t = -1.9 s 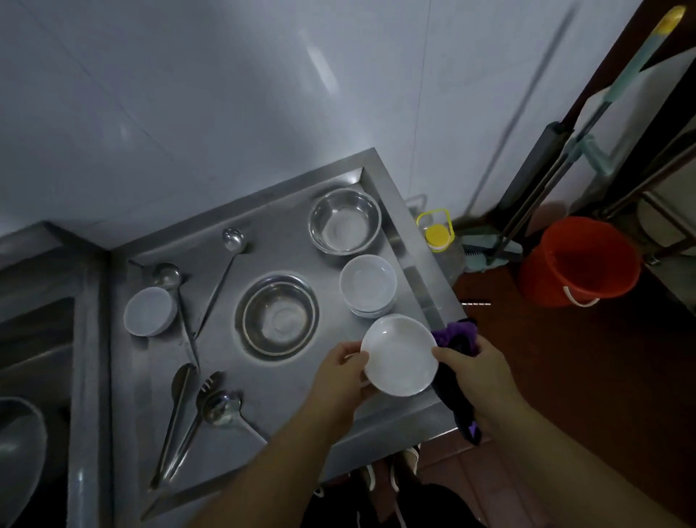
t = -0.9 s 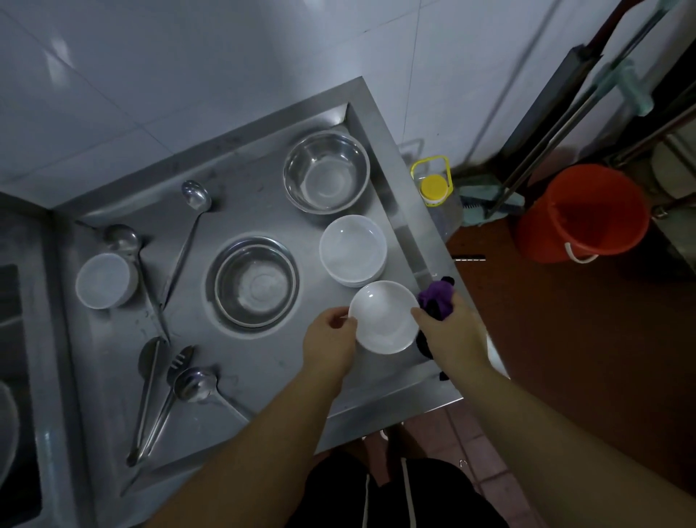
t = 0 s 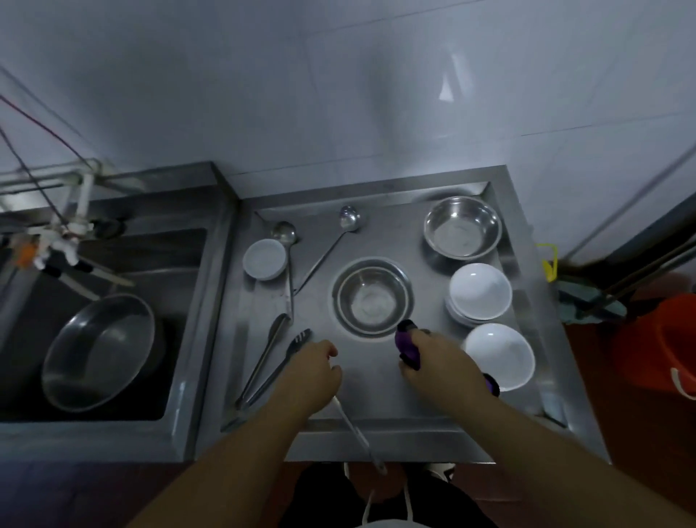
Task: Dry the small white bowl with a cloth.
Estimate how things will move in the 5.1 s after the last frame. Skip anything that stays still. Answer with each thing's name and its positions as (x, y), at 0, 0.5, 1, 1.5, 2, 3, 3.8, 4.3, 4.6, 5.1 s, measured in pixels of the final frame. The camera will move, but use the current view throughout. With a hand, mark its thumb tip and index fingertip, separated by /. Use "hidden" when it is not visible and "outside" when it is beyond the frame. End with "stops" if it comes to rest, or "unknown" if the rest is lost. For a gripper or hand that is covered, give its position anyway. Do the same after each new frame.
small white bowl: (264, 259) (264, 259) (264, 259) (263, 264) (240, 270) (180, 269) (122, 243) (141, 220) (142, 222) (162, 242)
purple and black cloth: (411, 346) (320, 318) (296, 296) (318, 299) (241, 266) (178, 260) (148, 229) (129, 210) (190, 279) (188, 255)
left hand: (338, 362)/(335, 351) (253, 336)/(256, 331) (252, 280)/(252, 287) (255, 277)/(258, 282) (233, 283)/(241, 282) (148, 247)/(213, 242) (55, 219)/(175, 221) (82, 191)/(174, 194) (92, 204)/(165, 187) (157, 250)/(164, 198)
right hand: (402, 360)/(407, 346) (312, 330)/(318, 315) (289, 308)/(297, 296) (309, 302)/(316, 296) (246, 248)/(241, 249) (177, 274)/(145, 257) unknown

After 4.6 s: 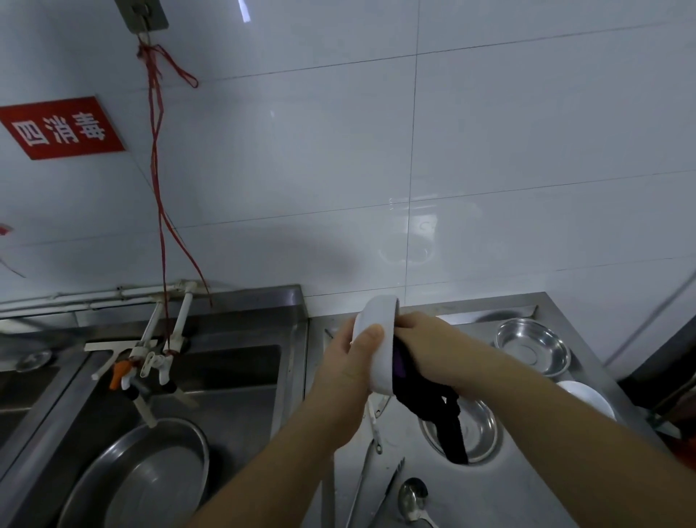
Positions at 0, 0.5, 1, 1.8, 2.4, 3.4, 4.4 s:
small white bowl: (376, 343) (388, 361) (405, 343) (403, 335) (402, 328) (418, 324) (374, 339)
purple and black cloth: (426, 394) (431, 372) (435, 381) (379, 326) (433, 353) (435, 376) (409, 367)
left hand: (384, 329)/(382, 313) (407, 368)/(384, 322) (371, 359)/(397, 373) (380, 346)/(386, 325) (383, 342)/(396, 321) (406, 349)/(417, 321) (397, 378)/(401, 382)
right hand: (381, 335)/(373, 348) (412, 315)/(382, 335) (433, 309)/(396, 323) (357, 355)/(351, 323) (429, 287)/(390, 304) (431, 297)/(406, 317) (385, 328)/(388, 331)

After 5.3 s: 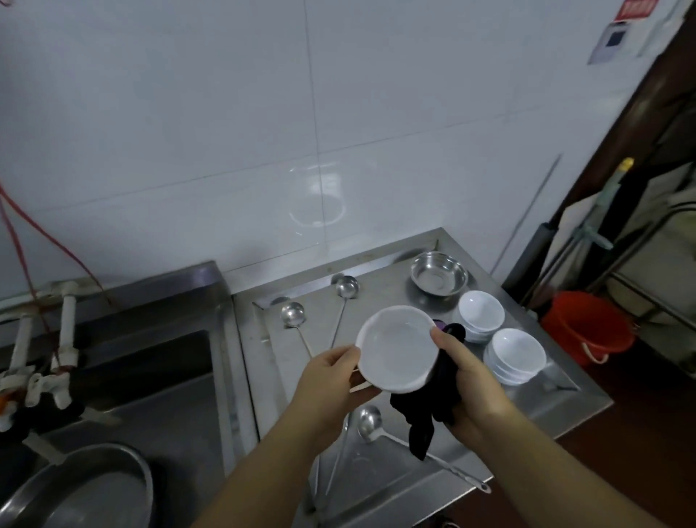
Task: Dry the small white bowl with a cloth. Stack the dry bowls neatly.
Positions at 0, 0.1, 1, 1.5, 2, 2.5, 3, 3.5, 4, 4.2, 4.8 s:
small white bowl: (397, 348) (422, 352) (608, 370) (555, 332) (529, 331) (526, 341) stops
purple and black cloth: (431, 392) (457, 396) (645, 398) (595, 354) (553, 325) (534, 329) (534, 319) (470, 413) (479, 428) (496, 428) (481, 416)
left hand: (357, 350)/(370, 351) (380, 353)/(394, 351) (573, 364)/(571, 361) (527, 329)/(532, 326) (505, 339)/(503, 338) (502, 351)/(505, 342) (485, 364)/(474, 361) (448, 431)/(434, 421) (463, 423)/(452, 415) (476, 396)/(467, 392) (488, 346)/(486, 362)
right hand: (427, 332)/(411, 337) (456, 337)/(434, 341) (638, 367)/(642, 364) (581, 334)/(591, 330) (549, 324)/(554, 314) (546, 335)/(548, 327) (549, 326)/(556, 318) (482, 419)/(476, 409) (490, 438)/(476, 413) (526, 402)/(525, 404) (533, 321)/(524, 334)

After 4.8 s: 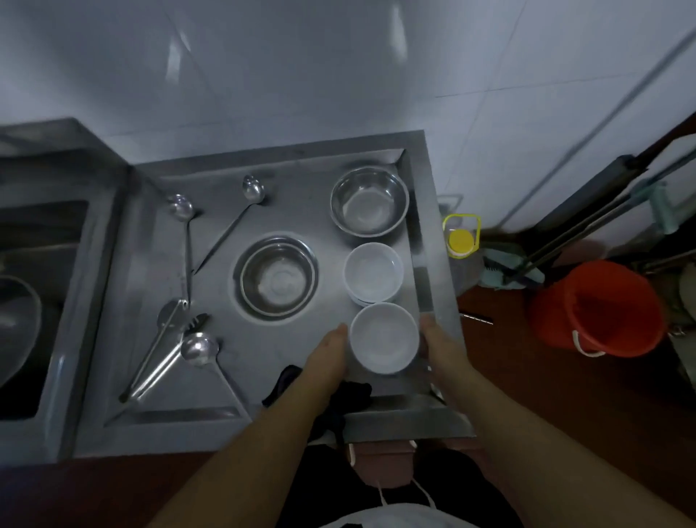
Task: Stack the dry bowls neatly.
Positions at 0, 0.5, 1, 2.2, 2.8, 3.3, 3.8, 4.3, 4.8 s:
small white bowl: (384, 337) (384, 338) (378, 338) (370, 171) (366, 177) (367, 173) (367, 173) (367, 173) hidden
stack of white bowls: (384, 342) (385, 340) (378, 341) (370, 187) (366, 192) stops
stack of white bowls: (373, 273) (373, 273) (373, 273) (373, 273) (373, 273) (373, 273) (374, 276) (372, 254) (367, 138)
left hand: (343, 324)/(347, 335) (353, 328)/(365, 336) (342, 330)/(355, 335) (345, 163)/(355, 183) (346, 169)/(355, 180) (331, 200)/(339, 206) (344, 272)/(353, 276) (341, 246)/(350, 256) (345, 122)/(347, 134)
right hand: (420, 314)/(403, 324) (410, 317)/(399, 333) (408, 316)/(394, 330) (396, 152)/(390, 180) (391, 161)/(383, 181) (406, 192)/(397, 213) (401, 268)/(392, 275) (401, 245)/(391, 252) (399, 117)/(393, 136)

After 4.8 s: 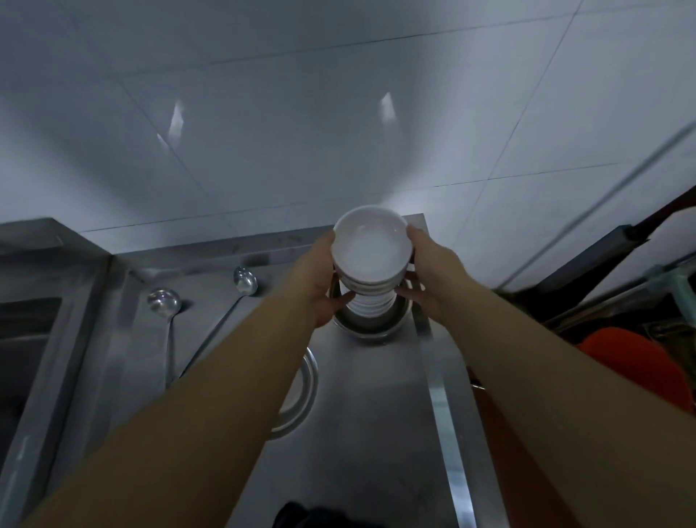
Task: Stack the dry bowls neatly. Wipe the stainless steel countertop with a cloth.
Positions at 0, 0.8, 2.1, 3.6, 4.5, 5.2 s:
purple and black cloth: (321, 517) (321, 517) outside (445, 509) (398, 507) (339, 500)
left hand: (347, 236)/(348, 244) (350, 244)/(350, 250) outside (267, 506)/(268, 470) (289, 461)/(281, 436) (226, 460)/(223, 439)
right hand: (406, 228)/(398, 243) (400, 236)/(396, 251) outside (409, 512)/(421, 473) outside/(361, 499) outside/(298, 508)

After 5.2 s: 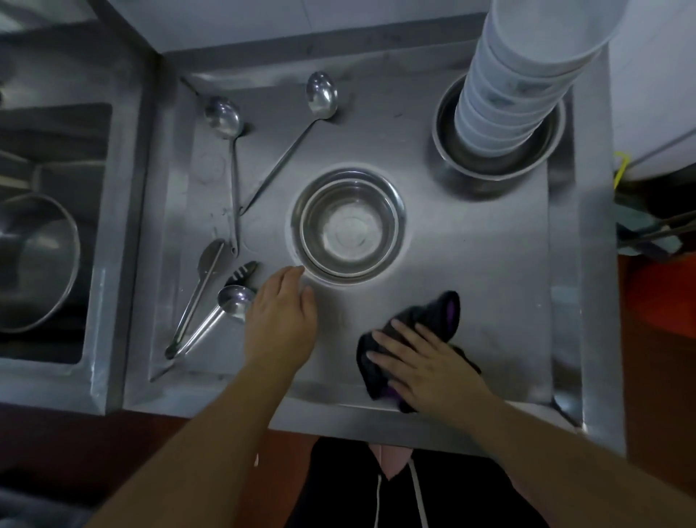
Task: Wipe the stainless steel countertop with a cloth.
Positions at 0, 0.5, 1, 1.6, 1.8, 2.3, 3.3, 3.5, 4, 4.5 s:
purple and black cloth: (411, 351) (364, 304) (473, 338) (427, 352) (519, 354) (495, 239) (372, 117) (366, 147) (353, 120) (469, 254)
small steel ladle with hooked handle: (295, 139) (295, 139) (295, 139) (295, 139) (295, 139) (295, 139) (286, 120) (265, 119) (253, 123) (257, 119)
left hand: (305, 291)/(300, 272) (232, 270)/(234, 250) (236, 268)/(243, 244) (291, 279)/(294, 254) (316, 272)/(314, 251) (352, 264)/(353, 241) (293, 176)/(276, 147) (282, 171)/(261, 147) (278, 178)/(258, 152) (362, 185)/(360, 162)
right hand: (390, 378)/(373, 349) (332, 305)/(345, 276) (444, 327)/(475, 306) (401, 363)/(403, 330) (487, 352)/(501, 323) (460, 245)/(472, 215) (346, 123)/(351, 98) (348, 155)/(347, 129) (330, 125)/(337, 100) (447, 257)/(459, 231)

